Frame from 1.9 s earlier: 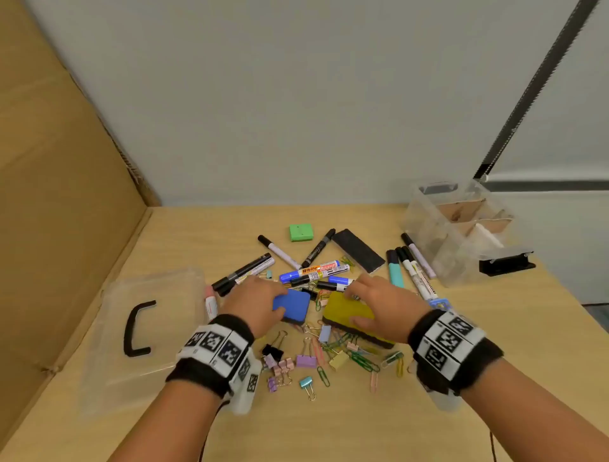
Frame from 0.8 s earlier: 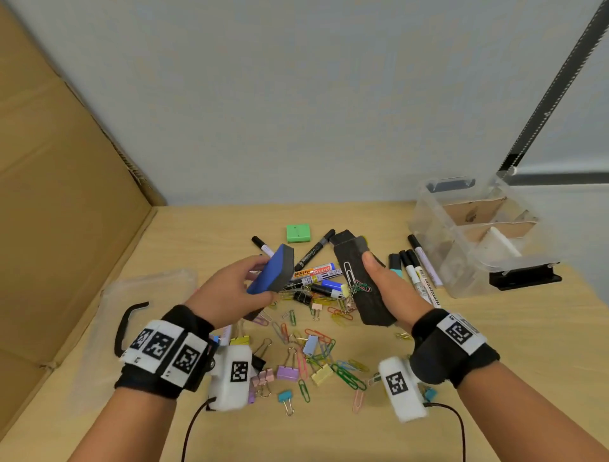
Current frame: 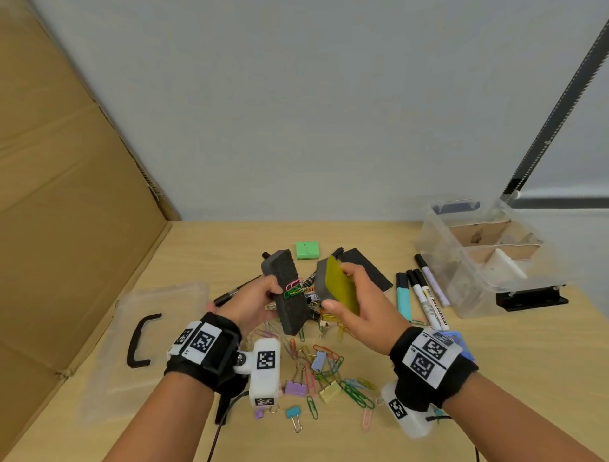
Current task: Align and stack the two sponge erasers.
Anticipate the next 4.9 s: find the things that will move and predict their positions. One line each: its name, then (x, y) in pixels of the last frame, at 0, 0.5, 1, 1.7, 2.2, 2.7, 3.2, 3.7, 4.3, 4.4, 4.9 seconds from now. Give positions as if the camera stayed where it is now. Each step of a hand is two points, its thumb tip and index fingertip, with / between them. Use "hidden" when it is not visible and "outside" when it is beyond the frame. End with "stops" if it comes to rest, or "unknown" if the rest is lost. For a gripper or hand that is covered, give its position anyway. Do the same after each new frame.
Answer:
blue sponge eraser: (286, 291) (293, 286) (288, 280) (287, 279) (286, 283) (274, 288) (297, 305) (294, 298) (278, 301) (280, 301) (274, 304)
yellow sponge eraser: (336, 288) (325, 327) (316, 327) (317, 331) (317, 332) (339, 317) (340, 295) (319, 303) (300, 297) (303, 299) (295, 304)
left hand: (279, 291)/(289, 283) (291, 287)/(301, 280) (286, 283)/(298, 275) (286, 284)/(295, 274) (283, 288)/(297, 280) (266, 283)/(277, 273) (292, 297)/(301, 292) (307, 289)/(313, 277) (292, 281)/(302, 278) (294, 281)/(304, 279) (285, 286)/(297, 284)
right hand: (323, 301)/(334, 268) (322, 352)/(315, 303) (317, 352)/(307, 301) (320, 356)/(313, 314) (318, 356)/(310, 310) (329, 343)/(329, 300) (341, 261)/(331, 268) (324, 271)/(308, 276) (317, 300)/(312, 288) (322, 305)/(318, 295) (333, 306)/(328, 297)

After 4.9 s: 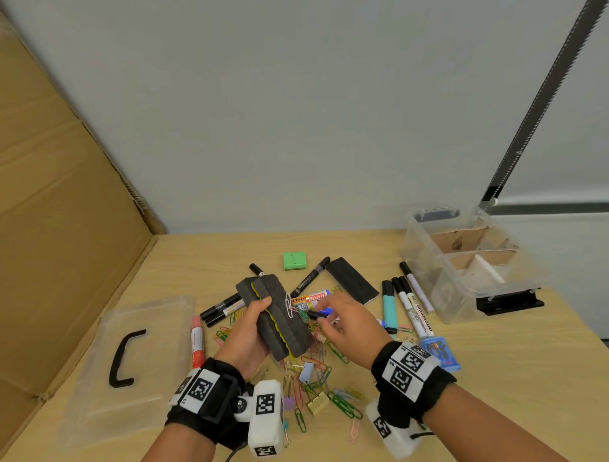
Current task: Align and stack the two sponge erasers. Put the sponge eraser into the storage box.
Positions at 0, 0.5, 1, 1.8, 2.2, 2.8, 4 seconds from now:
blue sponge eraser: (261, 316) (269, 320) (268, 319) (228, 322) (229, 329) (242, 326) (375, 281)
yellow sponge eraser: (282, 315) (290, 319) (289, 317) (250, 318) (250, 324) (264, 323) (388, 282)
black felt eraser with orange and purple label: (351, 280) (351, 280) (351, 280) (346, 276) (346, 278) (350, 262) (464, 239)
left hand: (271, 298)/(283, 295) (292, 313)/(295, 303) (289, 310)/(292, 303) (250, 310)/(246, 303) (248, 314)/(254, 308) (261, 310)/(267, 306) (398, 272)/(384, 263)
right hand: (319, 316)/(314, 308) (313, 324)/(305, 315) (308, 313)/(299, 295) (354, 290)/(350, 281) (352, 304)/(356, 276) (377, 251)/(371, 252) (481, 224)/(480, 228)

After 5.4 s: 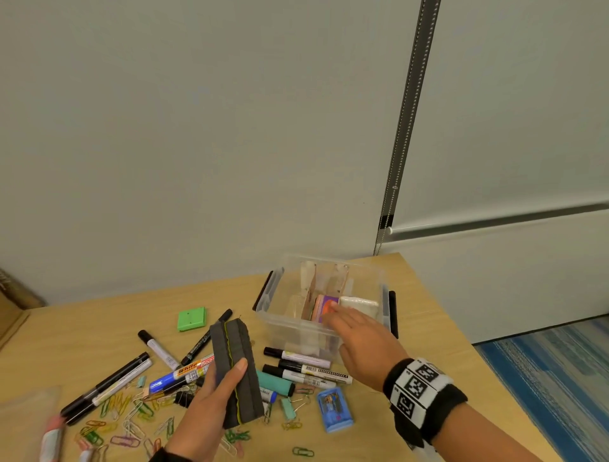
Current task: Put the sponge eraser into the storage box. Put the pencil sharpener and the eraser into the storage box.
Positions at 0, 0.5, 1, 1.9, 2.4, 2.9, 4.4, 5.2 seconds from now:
blue sponge eraser: (225, 373) (264, 336) (209, 374) (197, 374) (199, 375) (289, 299) (324, 306) (329, 310)
yellow sponge eraser: (244, 371) (286, 331) (326, 250) (327, 292) (324, 306) hidden hidden hidden
left hand: (252, 360)/(239, 342) (289, 354)/(270, 315) (227, 367)/(225, 344) (205, 380)/(214, 346) (206, 377)/(211, 344) (296, 315)/(279, 278) (286, 302)/(278, 273) (179, 337)/(183, 309)
right hand: (344, 339)/(319, 316) (269, 328)/(266, 304) (318, 250)/(331, 236) (340, 287)/(340, 260) (325, 291)/(326, 273) (291, 283)/(292, 277) (324, 291)/(322, 281) (321, 417)/(306, 384)

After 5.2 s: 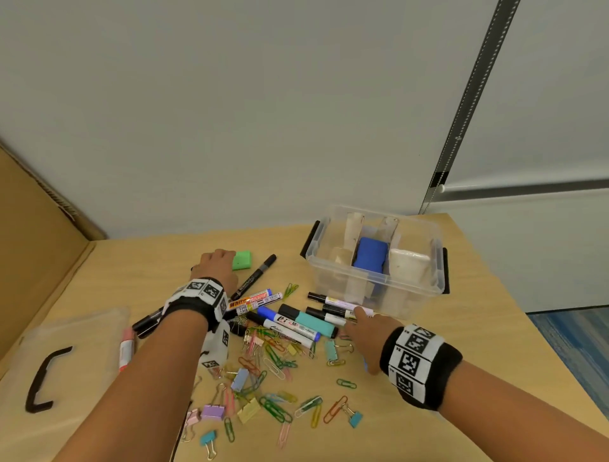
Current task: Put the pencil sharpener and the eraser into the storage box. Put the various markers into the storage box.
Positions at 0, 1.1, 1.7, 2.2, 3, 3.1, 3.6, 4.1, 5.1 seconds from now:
blue pencil sharpener: hidden (372, 243) (372, 258) (369, 259) stops
green pencil sharpener: (240, 260) (240, 267) (251, 285) (342, 257) (367, 244) stops
pair of white markers with black caps: (333, 314) (333, 314) (333, 314) (333, 314) (333, 314) (333, 314) (333, 314) (341, 317) (351, 326)
left hand: (229, 274)/(232, 251) (248, 272)/(243, 261) (262, 290)/(255, 275) (359, 264)/(355, 250) (343, 243)/(340, 224) (343, 243)/(340, 225) (330, 240)/(327, 220) (302, 319)/(316, 308) (300, 306)/(307, 302)
right hand: (366, 357)/(351, 327) (360, 255)/(373, 238) (362, 264)/(370, 253) (351, 262)/(341, 245) (376, 251)/(380, 236) (387, 262)/(377, 241) (378, 220)/(371, 215) (354, 325)/(349, 316) (372, 335)/(366, 320)

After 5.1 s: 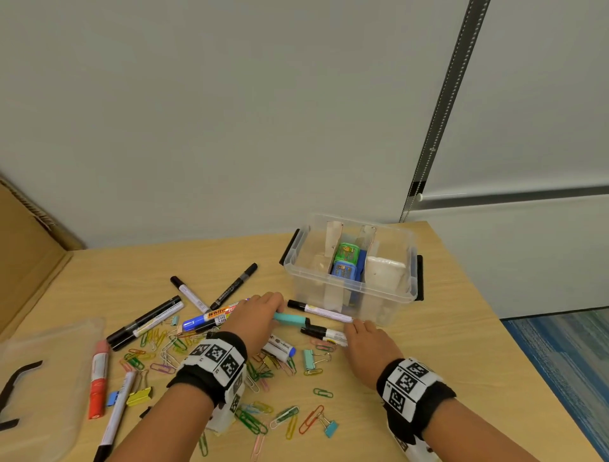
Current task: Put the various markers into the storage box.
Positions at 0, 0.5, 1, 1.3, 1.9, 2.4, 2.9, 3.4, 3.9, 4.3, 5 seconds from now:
teal highlighter: (287, 318) (246, 290) (240, 296) (257, 289) hidden hidden (328, 265) stops
pair of white markers with black caps: (330, 334) (323, 227) (317, 262) stops
pale lilac marker with black cap: (320, 311) (320, 311) (320, 311) (320, 311) (320, 311) (320, 311) (320, 311) (324, 317) (314, 240) (312, 257) hidden
black marker: (234, 286) (234, 286) (234, 286) (234, 286) (234, 286) (234, 286) (239, 280) (241, 274) (210, 273) (223, 289) (301, 259)
left hand: (278, 314)/(285, 310) (239, 297)/(237, 289) (232, 308)/(235, 295) (254, 305)/(255, 274) (324, 256)/(326, 249) (292, 278)/(309, 244) (223, 294)/(233, 275) (231, 292)/(234, 277) (218, 282)/(215, 275) (227, 294)/(232, 284) (295, 276)/(316, 262)
right hand: (349, 343)/(345, 328) (342, 220)/(334, 211) (334, 228)/(311, 217) (379, 248)/(378, 231) (401, 271)/(408, 246) (400, 275)/(406, 250) (308, 315)/(303, 306) (311, 319)/(303, 305) (304, 250)/(300, 232) (323, 245)/(312, 235) (385, 260)/(399, 240)

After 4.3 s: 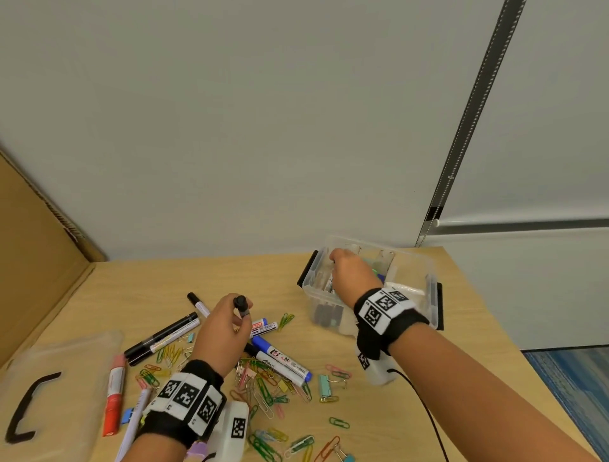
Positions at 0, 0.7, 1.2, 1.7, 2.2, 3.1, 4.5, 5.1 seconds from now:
black marker: (243, 310) (321, 282) (333, 283) (342, 284) stops
white marker with blue cap: (282, 358) (282, 358) (282, 358) (282, 358) (286, 362) (341, 256) hidden hidden
white whiteboard marker with black cap: (274, 365) (274, 365) (274, 365) (274, 365) (274, 366) (261, 331) (343, 265) (340, 279)
left hand: (246, 315)/(251, 305) (315, 299)/(336, 287) (335, 281)/(340, 276) (287, 285)/(300, 282) (264, 364)/(274, 351) (253, 339)/(256, 329) (336, 280)/(334, 266) (330, 279)/(338, 260)
right hand: (342, 269)/(331, 258) (404, 287)/(418, 266) (406, 286)/(418, 268) (402, 289)/(411, 266) (297, 361)/(297, 351) (352, 248)/(348, 240) (390, 285)/(411, 265) (391, 285)/(408, 264)

